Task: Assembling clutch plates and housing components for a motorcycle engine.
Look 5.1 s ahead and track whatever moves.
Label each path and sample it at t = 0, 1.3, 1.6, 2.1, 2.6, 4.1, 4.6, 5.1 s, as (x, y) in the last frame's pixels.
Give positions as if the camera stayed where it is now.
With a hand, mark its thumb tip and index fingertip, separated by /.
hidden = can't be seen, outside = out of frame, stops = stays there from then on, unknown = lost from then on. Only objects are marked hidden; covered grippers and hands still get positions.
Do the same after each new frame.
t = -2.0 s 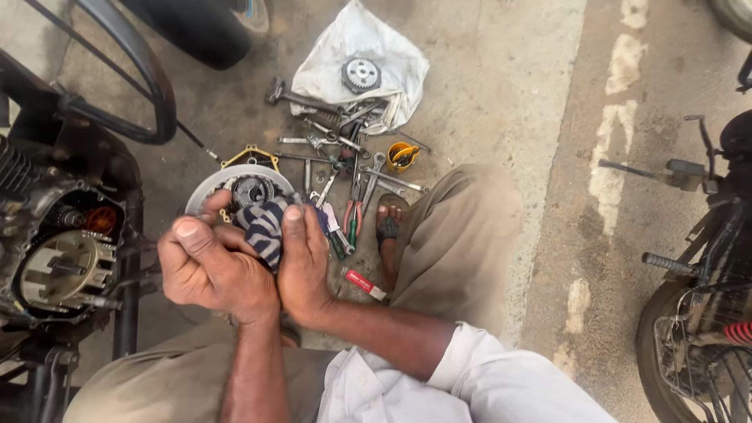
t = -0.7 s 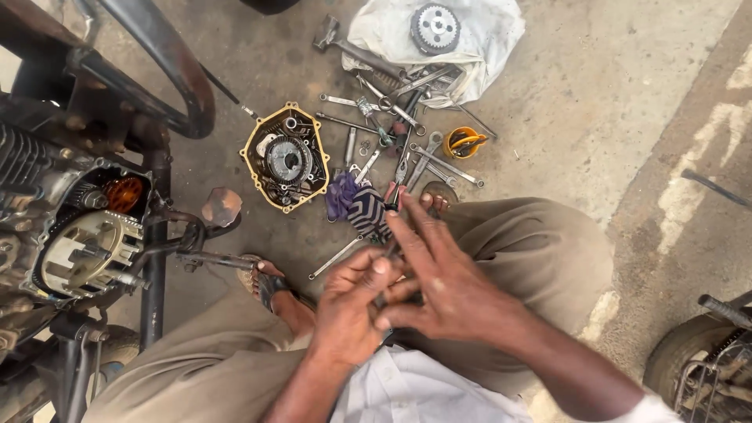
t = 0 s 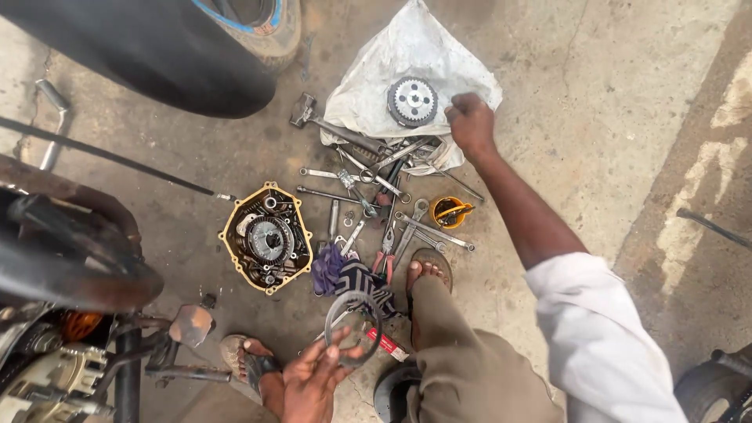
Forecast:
silver steel clutch plate ring: (353, 329) (381, 232) (379, 273) (379, 278) (373, 277) (320, 412) (359, 405) (455, 396)
clutch hub with stacked plates: (412, 101) (412, 116) (412, 114) (414, 106) (417, 100) (318, 405) (294, 420) outside
left hand: (334, 350)/(341, 334) (358, 235)/(366, 228) (360, 277)/(367, 272) (360, 282)/(367, 277) (357, 287)/(361, 282) outside outside outside
right hand: (450, 109)/(456, 100) (428, 102)/(440, 99) (417, 105)/(424, 109) (421, 101)/(431, 97) (427, 93)/(429, 96) (386, 376)/(368, 332) (381, 388)/(363, 371) (416, 408)/(414, 349)

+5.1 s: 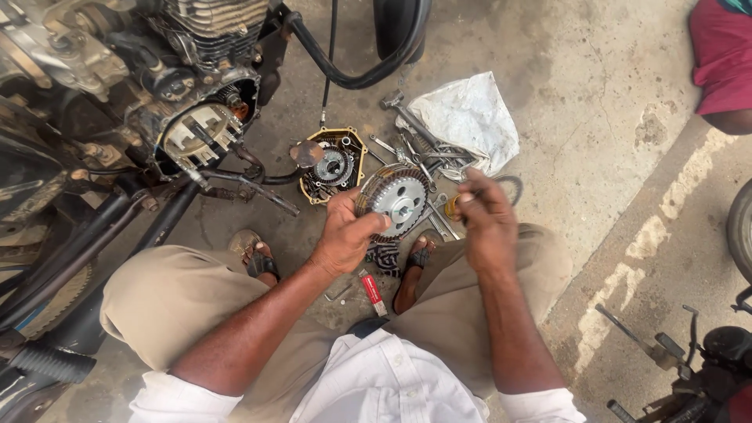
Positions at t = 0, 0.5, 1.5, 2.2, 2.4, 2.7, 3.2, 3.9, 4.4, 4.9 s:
silver steel clutch plate ring: (491, 195) (459, 198) (482, 215) (452, 204) (449, 201) (481, 214) (446, 239) (435, 234) (429, 230) (442, 228)
clutch hub with stacked plates: (396, 203) (403, 203) (410, 222) (409, 225) (407, 225) (402, 227) (414, 232) (418, 236) (419, 232) (418, 229)
left hand: (382, 220)/(392, 202) (405, 225)/(408, 216) (410, 242)/(412, 193) (401, 249)/(401, 225) (400, 249)/(406, 202) (398, 238)/(405, 218) (382, 220)/(395, 215) (391, 235)/(413, 213) (391, 230)/(411, 214) (383, 209)/(409, 198)
right hand: (467, 198)/(477, 168) (393, 239)/(433, 178) (452, 222)/(463, 197) (421, 228)/(432, 217) (419, 222)/(429, 212) (492, 210)/(497, 178) (484, 219)/(472, 205) (448, 220)/(460, 194) (424, 283)/(467, 194) (427, 275)/(471, 196)

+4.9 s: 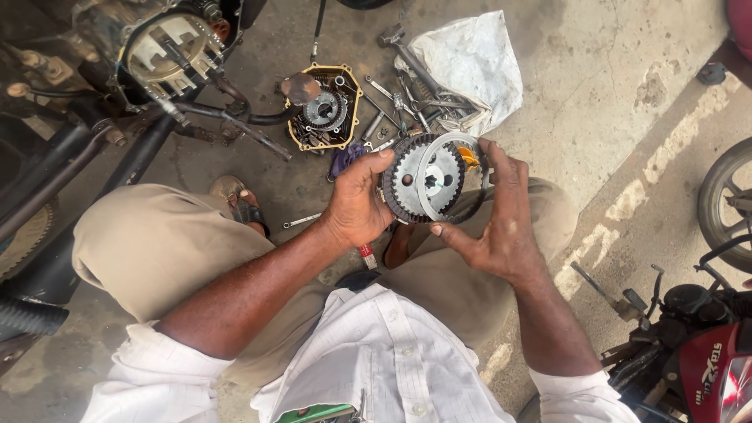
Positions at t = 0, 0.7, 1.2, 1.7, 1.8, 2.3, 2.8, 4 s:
silver steel clutch plate ring: (452, 177) (429, 177) (431, 177) (431, 176) (432, 175) (438, 180) hidden (439, 192)
clutch hub with stacked plates: (423, 179) (425, 178) (427, 177) (427, 176) (429, 175) (433, 177) (429, 173) (433, 192)
left hand: (387, 155)/(415, 143) (387, 151)/(415, 147) (391, 155)/(417, 151) (393, 160)/(417, 154) (395, 164)/(424, 156) (437, 205)/(434, 142) (414, 206)/(407, 178) (404, 218)/(437, 175)
right hand: (431, 228)/(489, 143) (406, 222)/(470, 147) (408, 223)/(473, 149) (413, 222)/(477, 146) (414, 216)/(465, 148) (426, 204)/(466, 157) (440, 191)/(459, 163) (419, 239)/(468, 151)

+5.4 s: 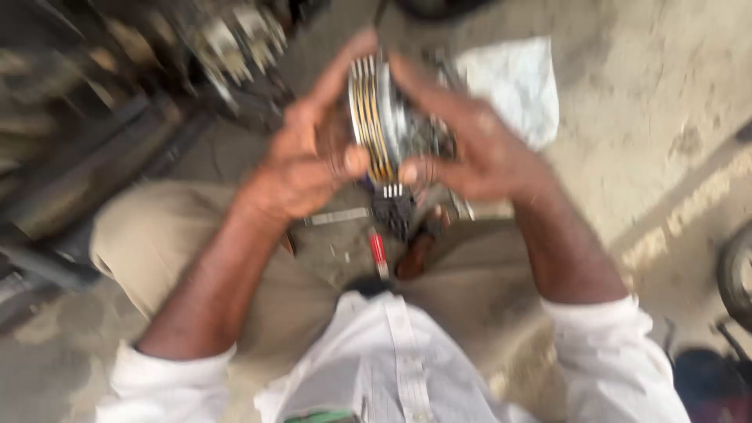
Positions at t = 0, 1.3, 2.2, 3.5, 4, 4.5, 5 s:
silver steel clutch plate ring: (383, 118) (428, 88) (324, 82) (253, 87) hidden hidden hidden
clutch hub with stacked plates: (378, 120) (426, 89) (326, 79) (254, 86) hidden hidden hidden
dark clutch friction plate ring: (365, 116) (365, 116) (365, 116) (363, 102) (375, 96) (569, 234) outside
left hand: (360, 158)/(371, 40) (416, 88)/(428, 25) (327, 21)/(381, 42) (187, 85)/(244, 68) unknown
right hand: (405, 181)/(403, 70) (435, 135)/(445, 43) outside (374, 115)/(377, 117) (372, 112)/(382, 115) (393, 193)/(409, 185) outside

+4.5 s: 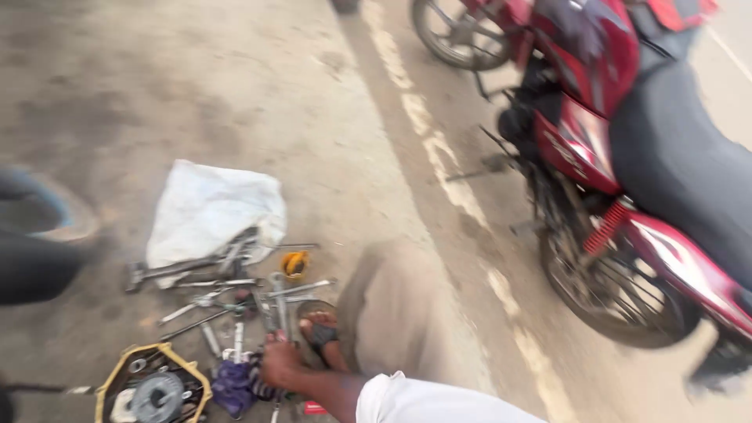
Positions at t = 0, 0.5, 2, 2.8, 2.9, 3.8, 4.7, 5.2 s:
clutch hub with stacked plates: hidden hidden outside outside outside (224, 420) outside outside
dark clutch friction plate ring: (287, 345) outside outside outside outside outside outside outside
right hand: (274, 372)/(274, 348) (640, 159)/(652, 167) outside outside/(191, 403) outside/(187, 400) outside/(211, 361) (285, 389)/(288, 289) (397, 225)/(292, 249)

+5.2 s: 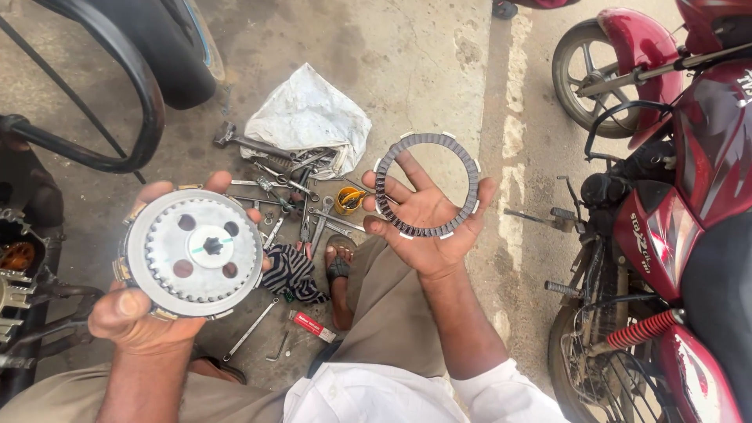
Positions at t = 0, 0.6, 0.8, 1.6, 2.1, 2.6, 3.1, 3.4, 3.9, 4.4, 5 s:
silver steel clutch plate ring: (196, 253) (193, 258) (192, 259) (206, 258) (297, 282) stops
clutch hub with stacked plates: (195, 253) (192, 258) (191, 259) (206, 258) (295, 282) stops
dark clutch friction plate ring: (427, 186) (428, 195) (434, 194) (431, 197) (389, 222) (374, 210) stops
left hand: (137, 298)/(167, 182) (136, 304)/(166, 187) (134, 304)/(163, 186) (147, 313)/(180, 198) (245, 311)/(291, 216) (260, 307)/(303, 218) (264, 302)/(303, 218) (262, 300)/(300, 214) (262, 303)/(302, 218) stops
right hand: (497, 181)/(397, 153) (498, 189)/(400, 161) (503, 187)/(404, 159) (484, 203)/(407, 159) (393, 201)/(387, 181) (415, 193)/(411, 176) (416, 195)/(408, 182) (417, 193)/(404, 182) (418, 200)/(401, 181) (426, 198)/(399, 181) (423, 196)/(392, 187)

